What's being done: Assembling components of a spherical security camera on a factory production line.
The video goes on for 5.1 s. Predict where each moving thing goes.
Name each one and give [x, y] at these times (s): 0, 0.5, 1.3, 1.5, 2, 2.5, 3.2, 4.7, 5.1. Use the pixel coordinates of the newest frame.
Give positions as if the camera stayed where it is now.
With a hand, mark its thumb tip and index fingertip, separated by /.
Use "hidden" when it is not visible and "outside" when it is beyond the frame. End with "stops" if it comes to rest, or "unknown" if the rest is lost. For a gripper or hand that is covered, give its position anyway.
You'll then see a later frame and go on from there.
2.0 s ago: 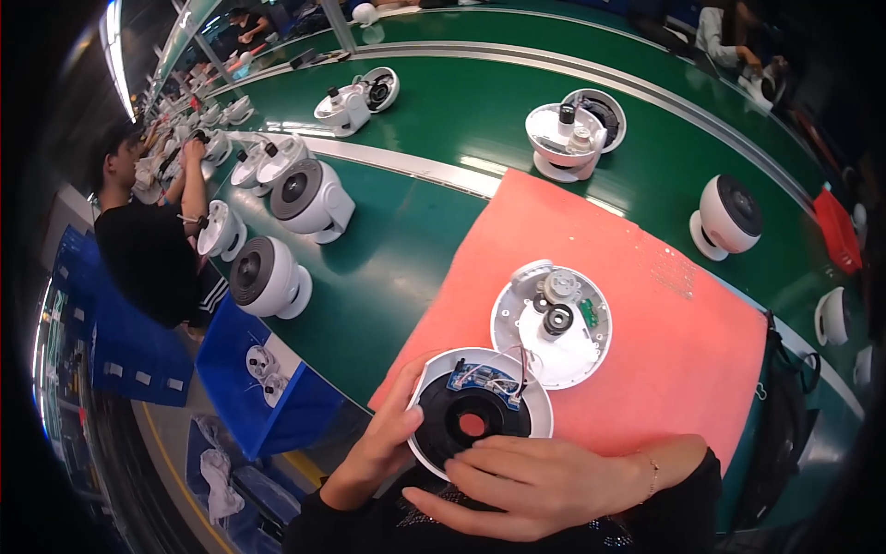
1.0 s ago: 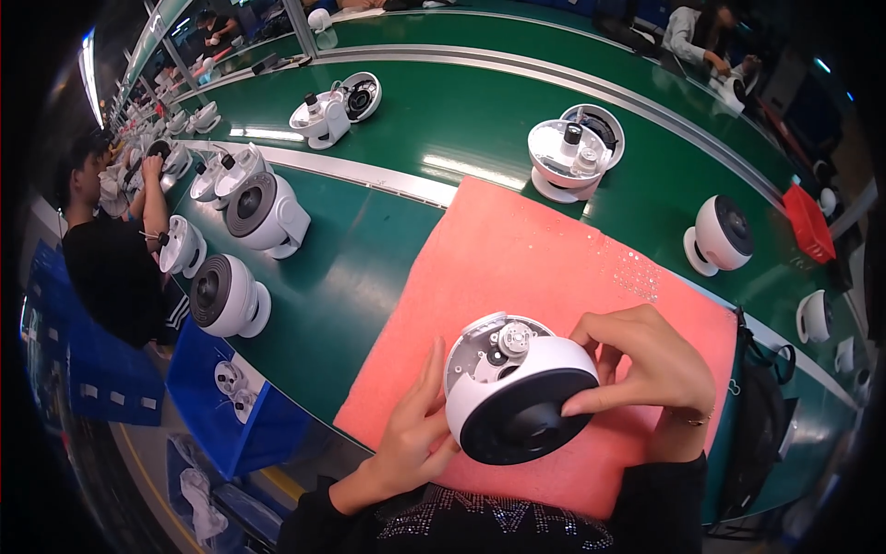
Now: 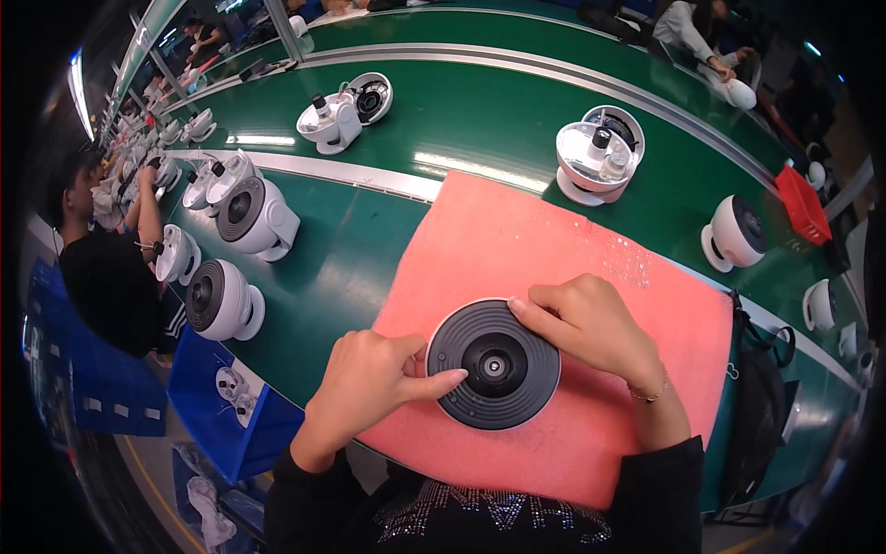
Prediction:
white spherical security camera: [493, 364] [498, 373] [521, 380] [572, 352] [689, 229] [710, 194] [750, 248] stops
white spherical security camera: [599, 155] [599, 155] [599, 155] [599, 155] [599, 155] [599, 155] [743, 192] [426, 428] [482, 398]
left hand: [457, 376]/[411, 374] [467, 385]/[420, 380] [488, 385]/[484, 344] [548, 410]/[510, 288] [510, 196]/[533, 169] [628, 156]/[631, 159] [580, 272]/[589, 267] [308, 478]/[358, 411] [390, 447]/[406, 394]
right hand: [521, 308]/[552, 325] [511, 418]/[485, 378] [532, 358]/[531, 318] [558, 389]/[591, 266] [651, 306]/[693, 182] [704, 210]/[680, 171] [732, 206]/[734, 216] [460, 498]/[459, 451] [547, 486]/[509, 421]

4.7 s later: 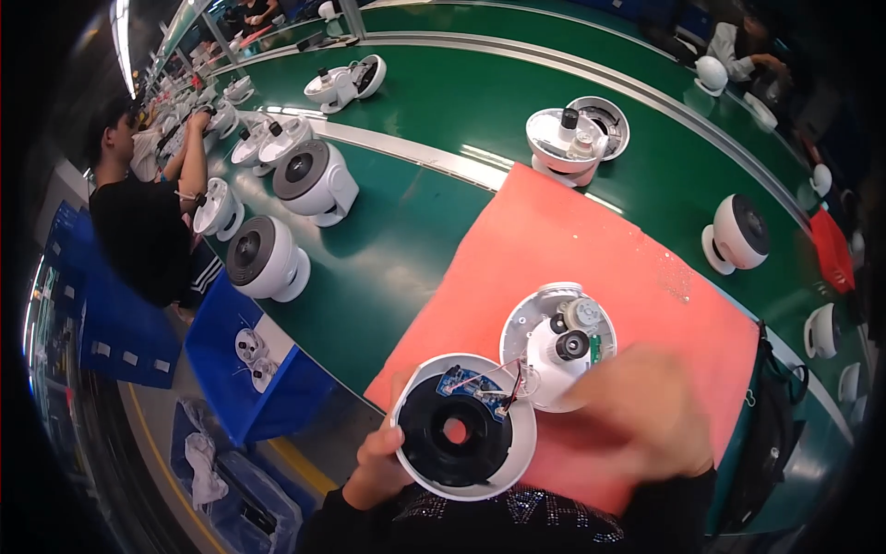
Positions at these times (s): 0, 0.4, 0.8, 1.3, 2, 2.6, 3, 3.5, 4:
white spherical security camera: [505, 391] [584, 351] [586, 348] [585, 344] [581, 340] [586, 340] [590, 334] [571, 328] [580, 333]
left hand: [394, 432]/[440, 368] [484, 401]/[496, 352] [527, 380]/[526, 331] [533, 393]/[539, 370] [547, 356]/[495, 348] [559, 350]/[509, 354] [550, 372]/[504, 354] [537, 355]/[493, 352] [549, 352]/[499, 358]
right hand: [559, 448]/[566, 399] [628, 441]/[609, 371] [641, 363]/[645, 333] [625, 344]/[626, 323] [608, 295]/[626, 324] [613, 297]/[638, 325] [619, 323]/[651, 317] [590, 284]/[618, 311] [597, 306]/[624, 298]

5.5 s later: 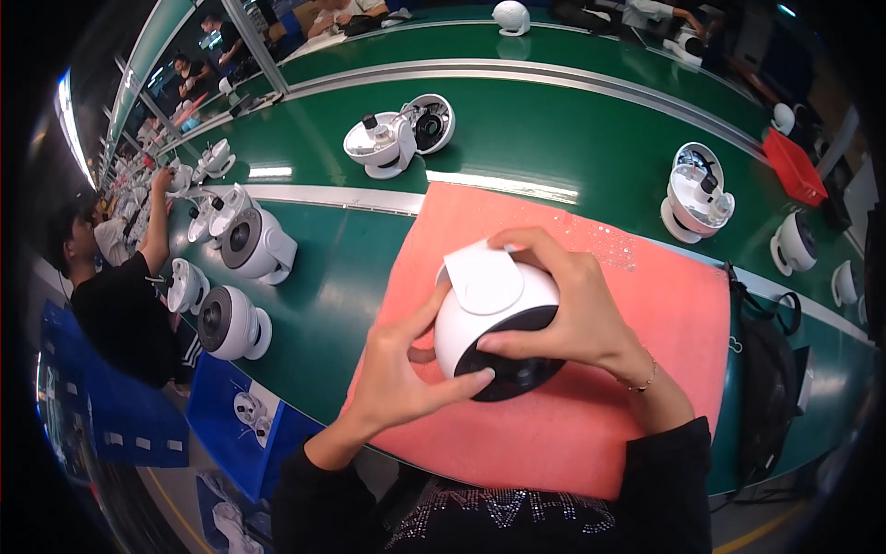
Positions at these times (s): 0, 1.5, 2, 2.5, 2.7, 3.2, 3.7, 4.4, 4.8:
white spherical security camera: [498, 321] [688, 178] stops
white spherical security camera: [696, 194] [766, 197] [730, 110] [434, 323] [413, 373] [415, 370] [471, 319] stops
left hand: [483, 371]/[448, 269] [565, 272]/[572, 274] [461, 289]/[528, 284] [330, 347]/[392, 323] [314, 398]/[367, 357] [323, 427]/[390, 375] [429, 376]/[439, 349] [437, 339]/[402, 348] [446, 335]/[403, 350]
right hand: [485, 342]/[501, 237] [757, 197]/[757, 219] [756, 154]/[757, 143] [522, 278]/[494, 250] [521, 346]/[502, 311] [430, 465]/[409, 436] [503, 286]/[506, 283] [492, 278]/[530, 300] [475, 344]/[474, 299]

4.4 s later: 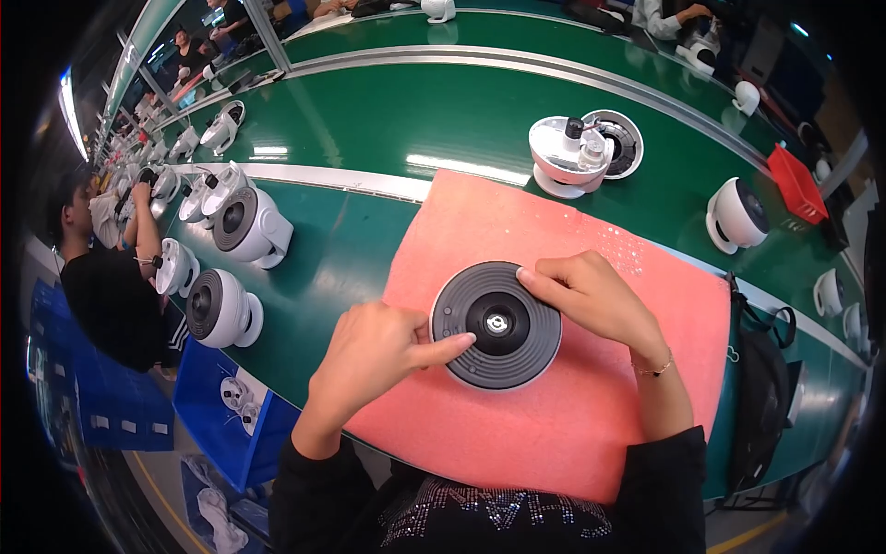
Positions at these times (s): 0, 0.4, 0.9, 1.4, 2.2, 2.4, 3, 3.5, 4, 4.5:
white spherical security camera: [496, 325] [495, 325] [494, 330] [515, 318] [566, 207] [598, 169] [674, 172] stops
white spherical security camera: [583, 152] [583, 152] [583, 152] [583, 152] [583, 152] [583, 152] [735, 180] [733, 115] [458, 342] [456, 392]
left hand: [455, 343]/[413, 350] [466, 339]/[414, 352] [466, 343]/[416, 353] [500, 368]/[469, 281] [448, 210]/[502, 153] [531, 184]/[547, 168] [600, 284]/[602, 251] [492, 234]/[529, 206] [323, 318]/[400, 299] [338, 443]/[375, 341]
right hand: [521, 279]/[556, 303] [503, 352]/[505, 302] [505, 368]/[480, 322] [522, 322]/[531, 261] [577, 302]/[630, 171] [636, 199]/[627, 157] [714, 177]/[715, 192] [755, 164]/[754, 146] [569, 319]/[537, 280] [448, 479]/[426, 417]

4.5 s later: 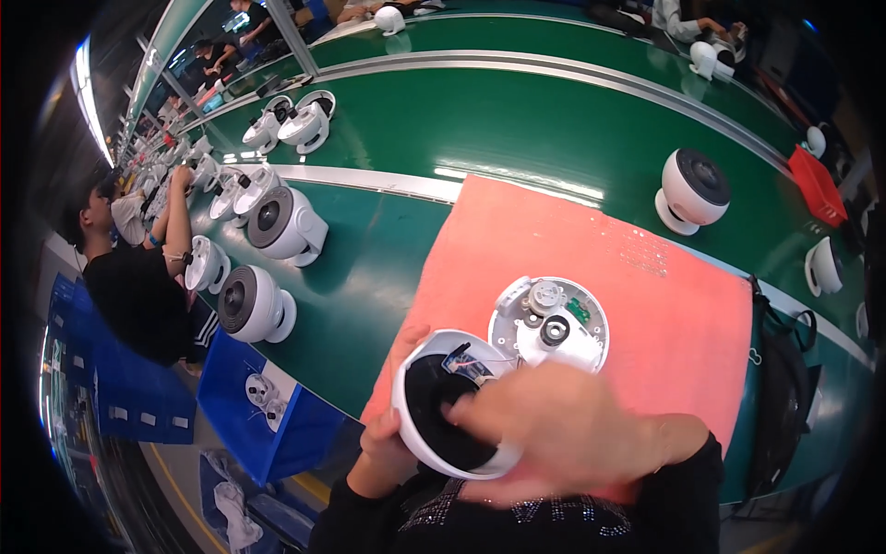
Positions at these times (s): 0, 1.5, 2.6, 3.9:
white spherical security camera: [498, 368] [546, 329] [556, 332] [561, 310]
left hand: [391, 412]/[423, 326] [535, 348]/[488, 353] [546, 354]/[501, 370] [576, 381]/[536, 263]
right hand: [490, 448]/[476, 384] [575, 271]/[596, 290] [589, 367]/[564, 343] [590, 366]/[607, 238]

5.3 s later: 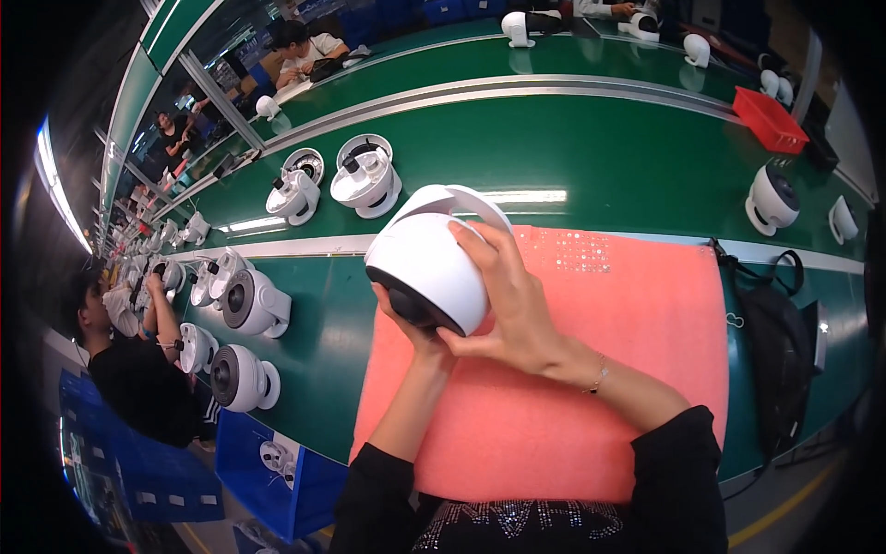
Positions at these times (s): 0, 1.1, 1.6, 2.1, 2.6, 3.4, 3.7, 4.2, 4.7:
white spherical security camera: [432, 263] [588, 170] [633, 194] stops
white spherical security camera: [365, 176] [365, 176] [421, 178] [372, 291] [366, 447] [355, 401] [362, 398] [364, 399] [373, 410]
left hand: [366, 285]/[403, 244] [373, 202]/[374, 208] [353, 204]/[362, 210] [299, 266]/[320, 260] [431, 380]/[446, 382] [382, 435]/[363, 422] [378, 426]/[350, 432] [382, 425]/[356, 430] [390, 425]/[396, 415]
right hand: [446, 334]/[457, 227] [598, 160]/[622, 170] [588, 200]/[591, 130] [518, 282]/[502, 281] [415, 432]/[403, 387] [383, 387]/[404, 366] [394, 359]/[429, 363] [393, 427]/[370, 404] [396, 382]/[416, 363]

